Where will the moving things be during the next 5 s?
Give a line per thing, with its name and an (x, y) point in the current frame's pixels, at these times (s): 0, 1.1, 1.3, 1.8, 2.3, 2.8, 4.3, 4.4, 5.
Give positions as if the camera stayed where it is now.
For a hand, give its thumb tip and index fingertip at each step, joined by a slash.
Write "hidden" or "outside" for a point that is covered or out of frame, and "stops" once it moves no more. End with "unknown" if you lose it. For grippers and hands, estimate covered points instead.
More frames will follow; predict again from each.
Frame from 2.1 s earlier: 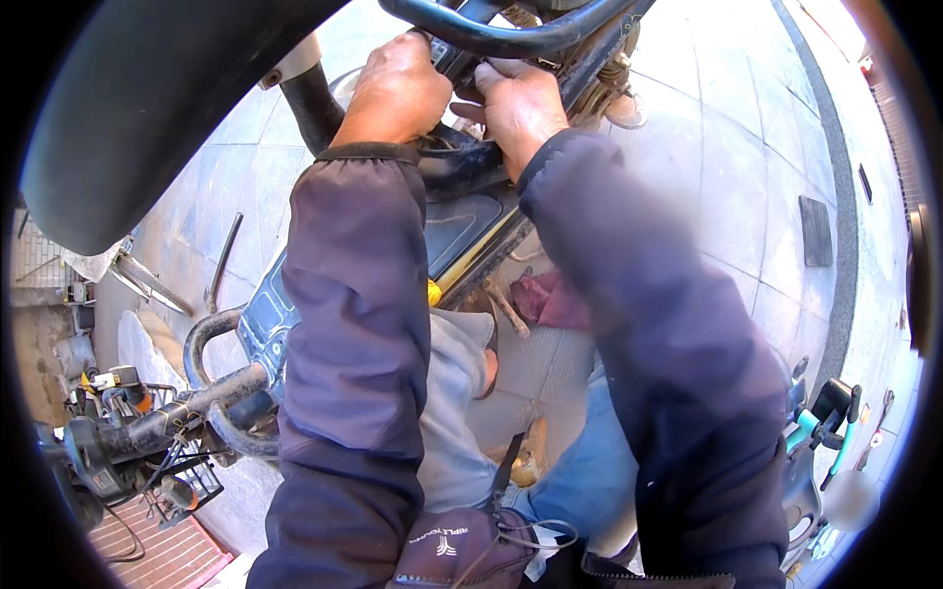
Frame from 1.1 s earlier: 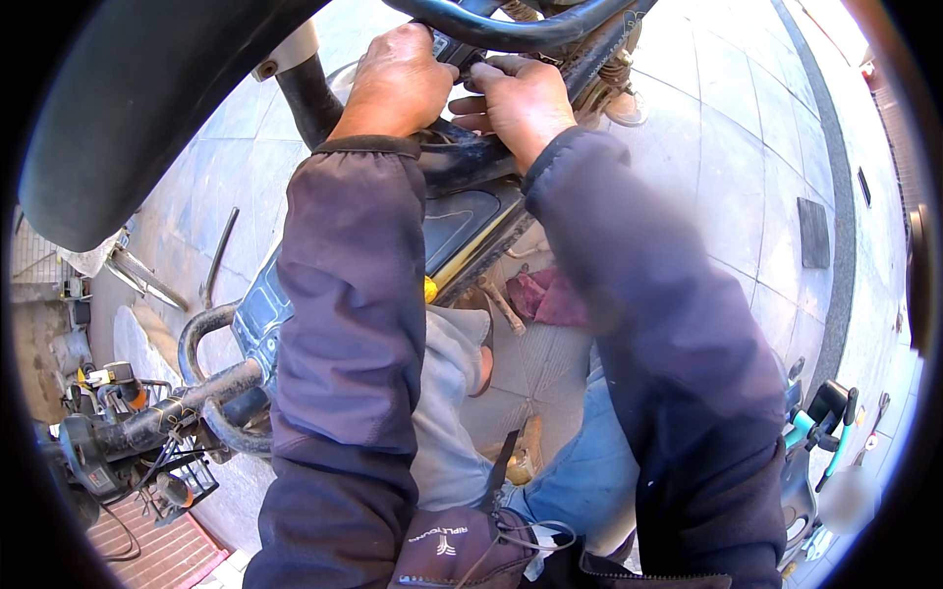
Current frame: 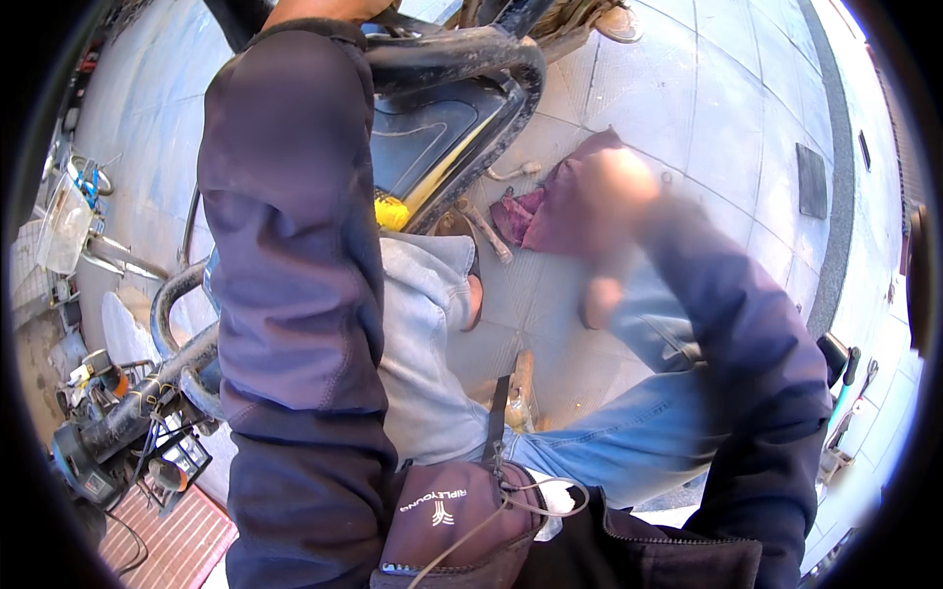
right hand: (591, 184)/(593, 186) (345, 149)/(347, 141) (377, 164)/(375, 154) (512, 8)/(501, 14) outside outside outside outside outside

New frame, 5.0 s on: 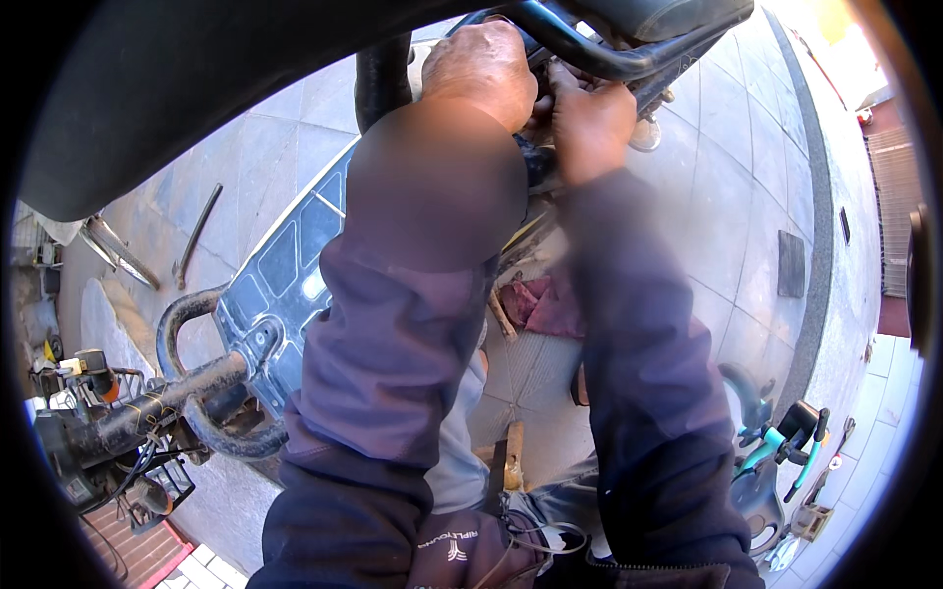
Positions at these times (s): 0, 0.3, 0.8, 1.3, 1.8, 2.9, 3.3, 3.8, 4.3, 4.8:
left hand: (516, 81)/(504, 57) (521, 83)/(503, 55) (513, 71)/(495, 47) (502, 66)/(494, 61) (507, 71)/(498, 63) (509, 72)/(496, 64) (515, 74)/(496, 44) (518, 76)/(500, 43) (523, 75)/(497, 46) (525, 78)/(500, 50)

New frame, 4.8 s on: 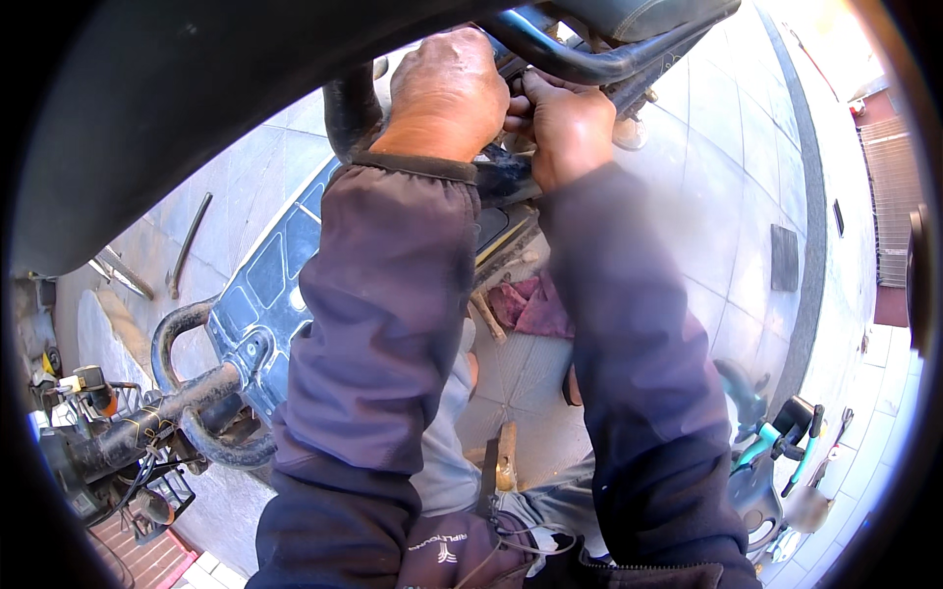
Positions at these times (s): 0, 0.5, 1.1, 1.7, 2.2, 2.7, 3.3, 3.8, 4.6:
yellow-handled screwdriver: hidden hidden hidden (375, 268) (375, 268) (375, 268) hidden hidden (695, 206)
left hand: (495, 81)/(470, 53) (490, 78)/(466, 51) (497, 79)/(466, 53) (485, 73)/(454, 45) (512, 78)/(505, 43) (463, 62)/(438, 37) (477, 62)/(467, 49) (494, 74)/(469, 52) (486, 76)/(447, 57)
right hand: (527, 74)/(520, 75) (525, 69)/(526, 71) (528, 94)/(528, 79) (608, 296)/(608, 293) (564, 317)/(568, 315) (561, 304)/(561, 300) (415, 294)/(419, 279) (456, 326)/(466, 298) (730, 254)/(725, 227)

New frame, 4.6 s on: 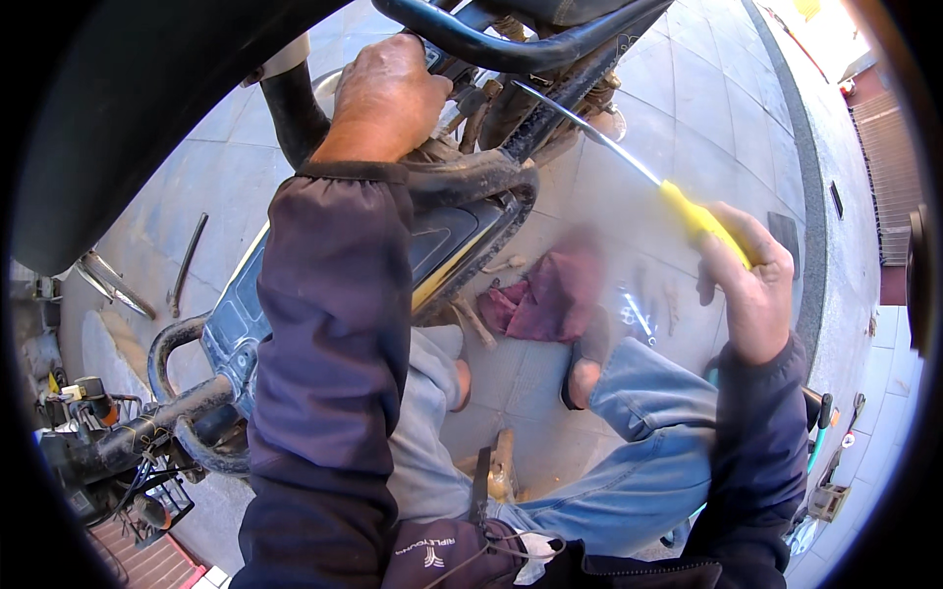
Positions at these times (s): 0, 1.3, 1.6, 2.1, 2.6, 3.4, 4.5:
yellow-handled screwdriver: (666, 190) (619, 179) (615, 181) (613, 184) (611, 186) (602, 187) (585, 203)
right hand: (710, 238)/(704, 211) (656, 216)/(649, 194) (665, 213)/(640, 208) (638, 240)/(660, 205) (636, 237)/(644, 208) (627, 241)/(631, 221) (605, 262)/(619, 222)

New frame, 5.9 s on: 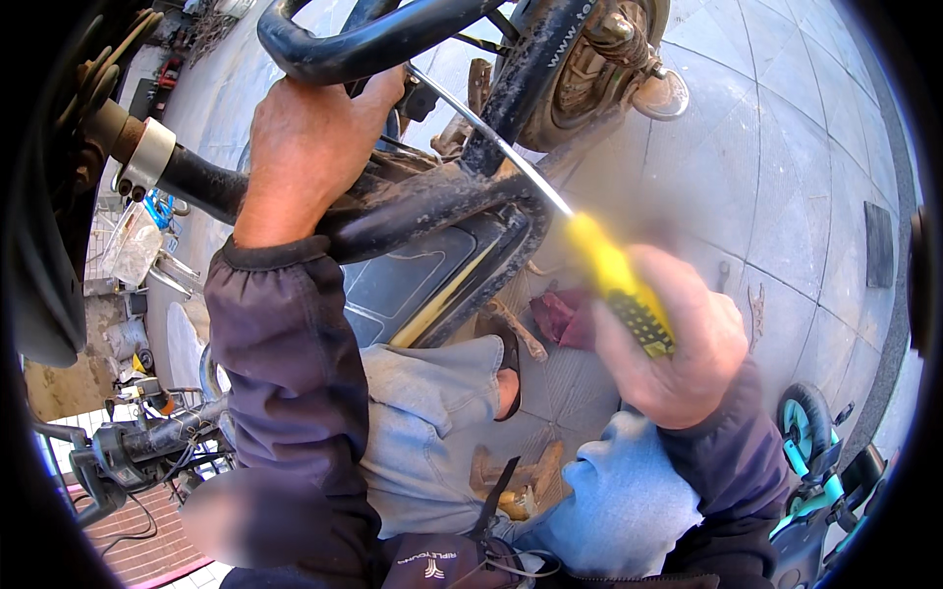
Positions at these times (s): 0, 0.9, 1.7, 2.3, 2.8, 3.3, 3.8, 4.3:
yellow-handled screwdriver: (579, 224) (584, 223) (599, 202) (599, 204) (603, 207) (613, 205) (606, 210) (618, 204)
left hand: (394, 81)/(355, 68) (395, 78)/(357, 67) (395, 80)/(354, 64) (401, 81)/(365, 71) (409, 77)/(380, 66) (420, 70)/(385, 60) stops
right hand: (610, 307)/(636, 253) (613, 305)/(637, 255) (630, 275)/(638, 237) (652, 248)/(628, 241) (627, 275)/(644, 228) (636, 298)/(662, 241) (656, 274)/(646, 245) (685, 236)/(652, 250)

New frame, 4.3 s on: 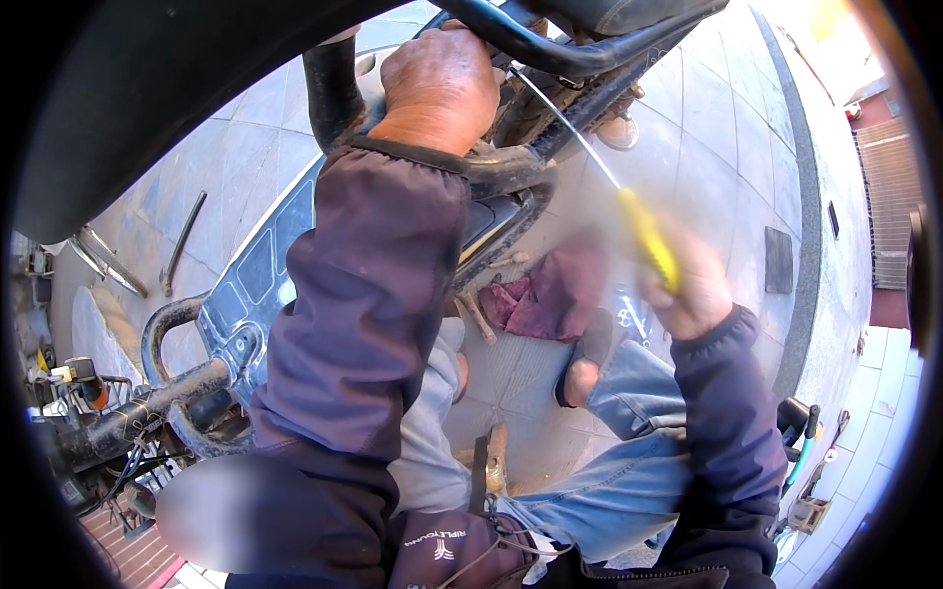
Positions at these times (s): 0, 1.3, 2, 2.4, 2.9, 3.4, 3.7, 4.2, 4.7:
right hand: (667, 214)/(640, 225) (640, 222)/(625, 226) (632, 231)/(630, 226) (643, 221)/(631, 222) (648, 218)/(638, 218) (643, 219)/(636, 218) (642, 218)/(634, 217) (644, 219)/(641, 213) (633, 223)/(629, 218)

